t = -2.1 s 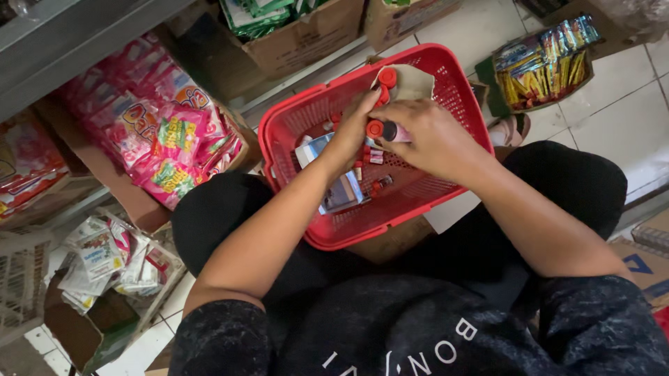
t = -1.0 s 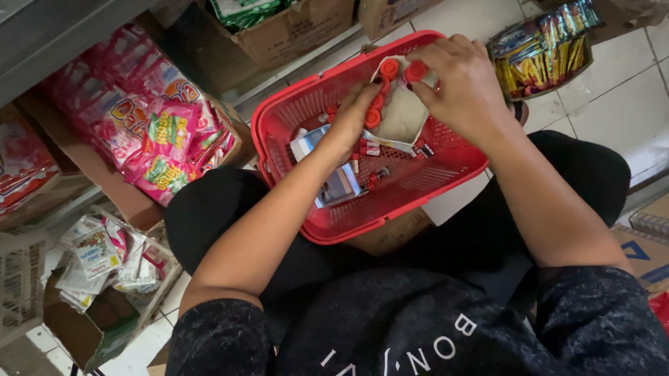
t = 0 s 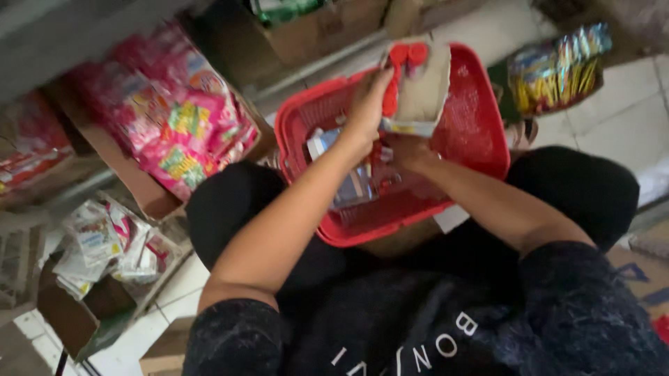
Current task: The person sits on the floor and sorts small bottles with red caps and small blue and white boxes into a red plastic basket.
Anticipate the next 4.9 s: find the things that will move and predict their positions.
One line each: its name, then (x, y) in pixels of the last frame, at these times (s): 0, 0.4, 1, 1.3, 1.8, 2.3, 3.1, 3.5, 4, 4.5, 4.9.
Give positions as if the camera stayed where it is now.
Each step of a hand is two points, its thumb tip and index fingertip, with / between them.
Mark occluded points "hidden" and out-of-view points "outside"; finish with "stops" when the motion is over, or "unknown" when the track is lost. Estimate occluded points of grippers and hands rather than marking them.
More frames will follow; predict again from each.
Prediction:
open cardboard bottle tray: (416, 89) (420, 90) (420, 88) (418, 84) (413, 86) (416, 122) (422, 120) (421, 119) (419, 120) (422, 119) (423, 124)
red-capped bottle with pink label: (416, 60) (420, 62) (421, 60) (421, 54) (417, 59) (432, 90) (433, 91) (433, 90) (432, 89) (437, 86) hidden
red-capped bottle with white label: hidden hidden hidden hidden (494, 60) (467, 83) (436, 109) (436, 107) (438, 108) (429, 107) (430, 105)
red-capped bottle: hidden hidden hidden hidden (510, 74) (441, 131) (487, 86) (478, 97) (458, 119) (476, 105) (443, 110)
red-capped bottle with pink label: hidden hidden hidden hidden (525, 52) (444, 111) (494, 65) (479, 75) (454, 99) (475, 82) (447, 89)
left hand: (386, 72)/(395, 70) (391, 74)/(399, 73) (393, 71)/(404, 79) (389, 67)/(397, 76) (386, 72)/(393, 77) (401, 101)/(403, 96) (401, 99)/(404, 97) (402, 98)/(405, 95) (402, 98)/(403, 96) (404, 98)/(404, 93) (407, 102)/(405, 97)
right hand: (383, 168)/(381, 138) (386, 167)/(389, 141) (388, 175)/(386, 140) (406, 156)/(407, 137) (490, 92)/(503, 60) (443, 146)/(445, 104) (472, 106)/(475, 73) (462, 110)/(473, 83) (448, 132)/(465, 96) (456, 112)/(472, 76) (430, 113)/(457, 83)

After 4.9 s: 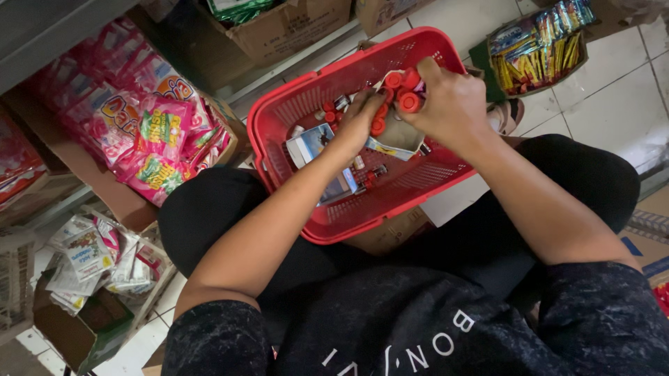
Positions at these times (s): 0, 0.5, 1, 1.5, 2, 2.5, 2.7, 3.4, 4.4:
open cardboard bottle tray: (398, 117) (395, 117) (395, 114) (395, 113) (393, 114) (393, 113) (393, 114) (385, 95) (369, 76)
red-capped bottle with pink label: hidden hidden hidden hidden hidden hidden hidden (391, 60) (361, 49)
red-capped bottle with white label: (399, 98) (397, 96) (396, 100) (393, 108) hidden hidden hidden (386, 76) (359, 66)
red-capped bottle: (411, 102) (412, 103) (421, 71) (406, 97) (396, 111) (390, 113) (390, 121) (381, 112) (364, 88)
red-capped bottle with pink label: (412, 80) (408, 81) (445, 89) (429, 100) (413, 112) (404, 100) (393, 104) (380, 91) hidden
left hand: (378, 97)/(378, 91) (372, 92)/(379, 87) (371, 92)/(372, 87) (373, 93)/(371, 88) (372, 93)/(376, 91) (370, 93)/(373, 89) (369, 95)/(371, 90) (360, 80)/(366, 78) (335, 59)/(351, 54)
right hand: (398, 107)/(421, 74) (398, 106)/(410, 74) (417, 87)/(404, 71) (406, 112)/(404, 86) (399, 125)/(392, 100) (410, 107)/(393, 85) (400, 119)/(389, 98) (417, 84)/(409, 74) (435, 70)/(428, 55)

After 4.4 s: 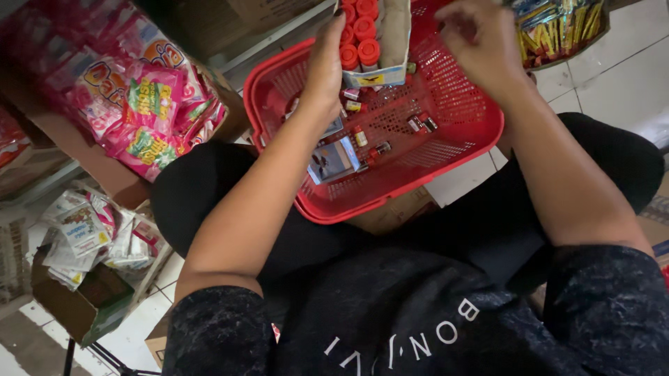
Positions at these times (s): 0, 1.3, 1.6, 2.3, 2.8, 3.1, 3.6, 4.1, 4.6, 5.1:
open cardboard bottle tray: (375, 40) (391, 35) (390, 36) (392, 44) (402, 71) (401, 71) (401, 67) (401, 69) (394, 60) (367, 28)
red-capped bottle with pink label: (367, 7) outside outside outside (407, 30) (409, 30) (407, 26) (407, 28) (400, 17) outside
red-capped bottle with white label: (365, 28) (386, 11) (385, 13) (385, 20) (399, 50) (401, 49) (400, 46) (399, 46) (393, 35) outside
red-capped bottle: (369, 53) (386, 56) (383, 58) (382, 65) (391, 93) (392, 92) (392, 89) (391, 87) (386, 77) (361, 49)
red-capped bottle with pink label: hidden (382, 31) (381, 34) (380, 41) (392, 68) (393, 69) (392, 64) (392, 64) (386, 53) (356, 23)
dark red-capped bottle: hidden hidden hidden (446, 28) outside outside (436, 25) (425, 43) (407, 14) outside
red-capped bottle with pink label: hidden hidden hidden hidden outside outside (453, 21) (471, 3) (430, 32) (385, 10)
left hand: (339, 19)/(356, 13) (356, 23)/(366, 19) (355, 24)/(365, 21) (357, 29)/(373, 26) (372, 53)/(386, 55) (372, 54)/(382, 56) (369, 52)/(378, 54) (370, 51)/(378, 52) (362, 42)/(372, 39) (330, 14)/(343, 7)
right hand: (450, 33)/(443, 15) (358, 116)/(356, 106) (358, 119)/(357, 111) (441, 37)/outside outside (485, 7)/outside (450, 37)/(443, 1) (450, 22)/outside (417, 47)/(424, 10) (445, 4)/outside

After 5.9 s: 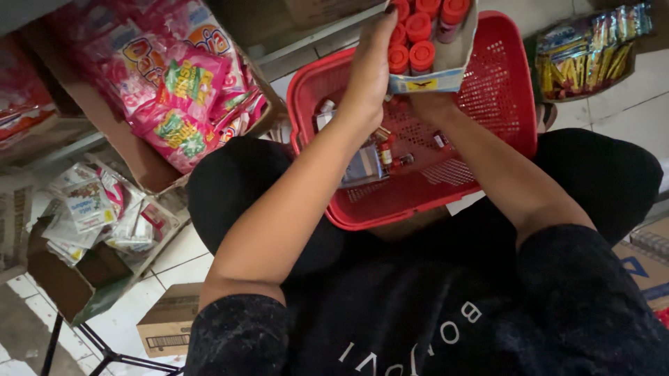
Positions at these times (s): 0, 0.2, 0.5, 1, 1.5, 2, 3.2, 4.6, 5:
open cardboard bottle tray: (430, 44) (432, 45) (434, 45) (436, 44) (437, 42) (438, 56) (444, 69) (438, 52) (444, 51)
red-capped bottle with pink label: hidden hidden hidden hidden outside (447, 9) (459, 27) (445, 7) (451, 7)
red-capped bottle with white label: (428, 4) (429, 6) (431, 6) (434, 6) (436, 15) (440, 30) (450, 47) (439, 27) (446, 27)
red-capped bottle: (421, 56) (424, 57) (425, 56) (427, 60) (426, 67) (426, 76) (434, 90) (428, 74) (437, 74)
red-capped bottle with pink label: (418, 27) (420, 27) (421, 26) (424, 31) (426, 40) (427, 51) (436, 65) (427, 47) (436, 48)
dark red-capped bottle: hidden hidden hidden hidden outside (471, 15) (477, 35) (468, 11) (474, 10)
red-capped bottle with pink label: (452, 19) (453, 18) (455, 19) (459, 20) (459, 28) (460, 44) (469, 57) (463, 32) (468, 32)
dark red-capped bottle: hidden hidden hidden hidden (494, 35) (509, 42) (464, 82) (453, 76) (459, 75)
red-capped bottle with pink label: hidden hidden hidden hidden (522, 39) (555, 45) (519, 48) (460, 54) (462, 55)
left hand: (387, 24)/(395, 12) (388, 22)/(398, 9) (393, 20)/(400, 12) (395, 24)/(405, 19) (398, 28)/(409, 23) (406, 38)/(421, 38) (418, 50)/(422, 53) (405, 35)/(417, 32) (412, 34)/(415, 30)
right hand: (404, 95)/(397, 71) (403, 97)/(396, 73) (420, 85)/(416, 57) (411, 87)/(408, 56) (495, 54)/(505, 33) (518, 67)/(524, 32) (518, 48)/(511, 15) (469, 46)/(489, 4) (464, 45)/(477, 2)

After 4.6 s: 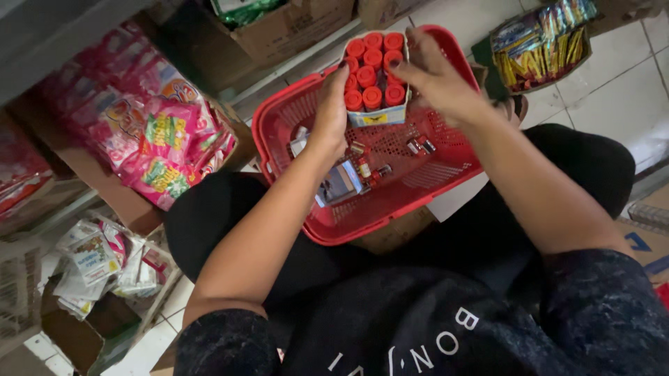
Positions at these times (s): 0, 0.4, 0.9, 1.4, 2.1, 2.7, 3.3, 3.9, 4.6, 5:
open cardboard bottle tray: (376, 78) (380, 77) (369, 59) (370, 63) (382, 69) (387, 140) (393, 132) (393, 141) stops
blue and white eagle box: (301, 146) (301, 146) (301, 146) (301, 146) (301, 146) (301, 146) hidden hidden (331, 149) (352, 130)
red-capped bottle with pink label: (373, 42) (377, 41) (360, 25) (360, 29) (359, 43) hidden hidden hidden hidden hidden
red-capped bottle with white label: (372, 59) (376, 58) (365, 42) (366, 47) (368, 61) hidden hidden hidden hidden hidden
red-capped bottle: (372, 98) (379, 97) (381, 78) (381, 81) (392, 89) hidden hidden hidden hidden hidden
red-capped bottle with pink label: (366, 76) (373, 76) (370, 60) (374, 63) (377, 77) hidden hidden hidden hidden hidden
dark red-capped bottle: (393, 42) (396, 41) (375, 18) (376, 22) (378, 37) hidden hidden hidden hidden hidden
red-capped bottle with pink label: (393, 60) (396, 59) (381, 35) (381, 39) (387, 54) hidden hidden hidden hidden hidden
dark red-capped bottle: (394, 96) (398, 95) (396, 69) (397, 72) (411, 83) hidden hidden hidden hidden hidden
red-capped bottle with pink label: (394, 77) (396, 78) (389, 53) (388, 56) (404, 65) hidden hidden hidden hidden hidden
left hand: (342, 69)/(357, 65) (349, 67)/(355, 64) (349, 64)/(329, 51) (354, 68)/(336, 48) (338, 57)/(318, 40) (339, 58)/(342, 44) (346, 58)/(347, 42) (346, 62)/(354, 56) (351, 63)/(357, 57) (369, 75)/(357, 62)
right hand: (396, 70)/(410, 33) (391, 71)/(398, 34) (374, 114)/(395, 30) (371, 114)/(394, 29) (414, 68)/(400, 47) (393, 126)/(384, 120) (397, 122)/(374, 116) (395, 122)/(388, 108) (345, 134)/(346, 128) (378, 101)/(382, 100)

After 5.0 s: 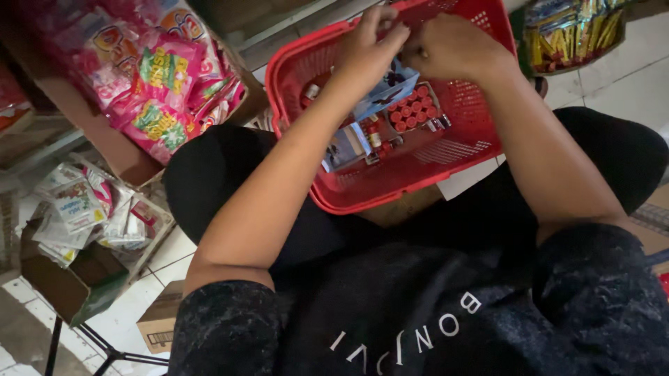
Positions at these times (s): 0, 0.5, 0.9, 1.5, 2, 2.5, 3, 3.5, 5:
blue and white eagle box: (387, 91) (572, 61) hidden outside outside outside outside outside outside
bunch of tiny dark bottles: (438, 123) (438, 123) (438, 123) (434, 126) (430, 128) hidden hidden hidden (498, 28)
left hand: (404, 29)/(390, 11) (422, 43)/(417, 22) (436, 58)/(414, 48) (423, 26)/(425, 15) (413, 21)/(414, 15) (411, 24)/(410, 16) (410, 23)/(410, 15) (416, 21)/(417, 14) (403, 14)/(404, 1)
right hand: (411, 61)/(414, 61) (464, 45)/(462, 43) (513, 38)/(512, 34) (450, 115)/(446, 102) (434, 146)/(420, 128) (427, 144)/(413, 133) (409, 150)/(399, 140) (411, 153)/(375, 131) (491, 34)/(496, 12)

